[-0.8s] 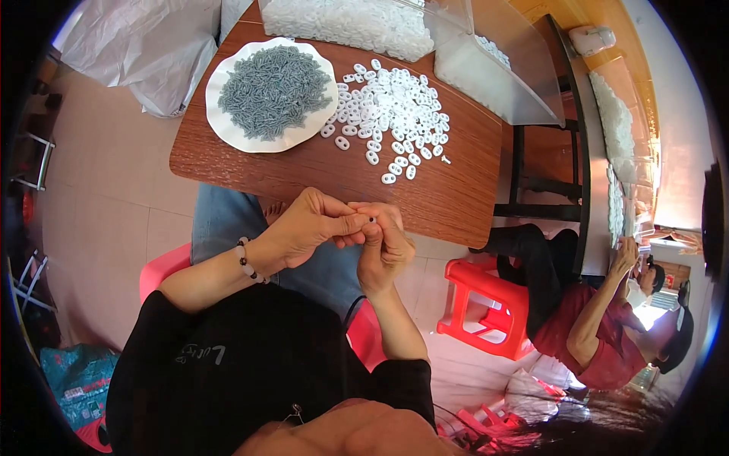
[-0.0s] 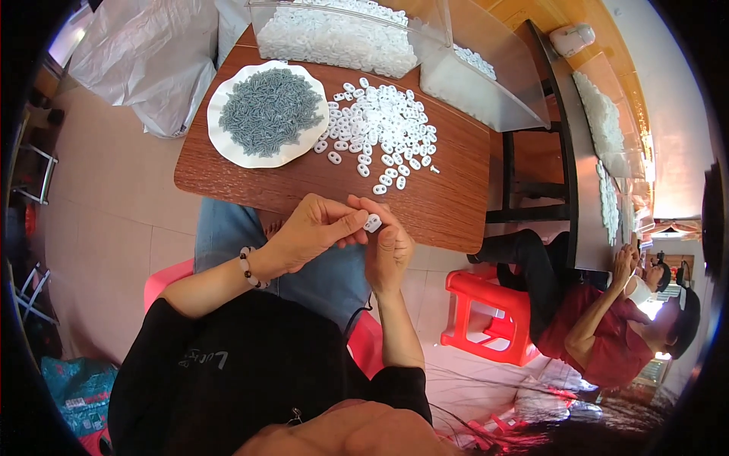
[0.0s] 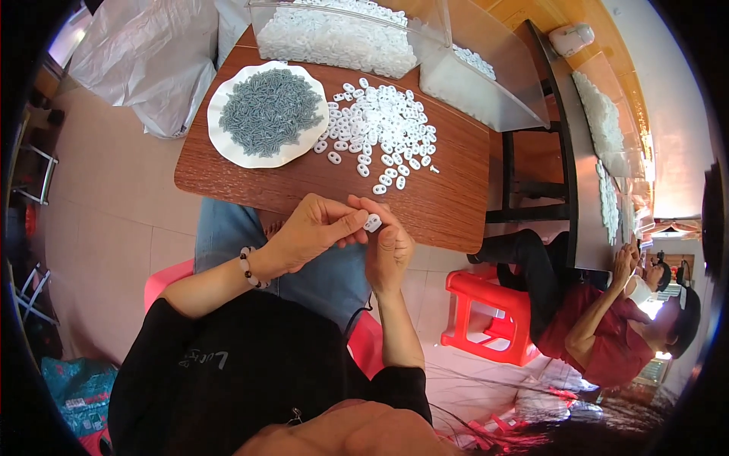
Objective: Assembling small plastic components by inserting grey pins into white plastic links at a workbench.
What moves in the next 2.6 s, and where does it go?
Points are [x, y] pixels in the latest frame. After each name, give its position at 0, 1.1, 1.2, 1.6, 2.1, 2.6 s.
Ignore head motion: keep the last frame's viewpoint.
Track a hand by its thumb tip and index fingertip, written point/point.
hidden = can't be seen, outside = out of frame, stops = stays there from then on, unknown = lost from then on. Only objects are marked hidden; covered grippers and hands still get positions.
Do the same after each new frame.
left hand: [363, 215]/[369, 233] [483, 61]/[467, 58] [475, 68]/[460, 64] [392, 128]/[384, 121] [358, 145]/[355, 141] [365, 148]/[360, 141]
right hand: [392, 228]/[363, 202] [408, 221]/[387, 205] [407, 219]/[386, 204] [392, 216]/[373, 203] [384, 218]/[369, 208] [382, 214]/[366, 204]

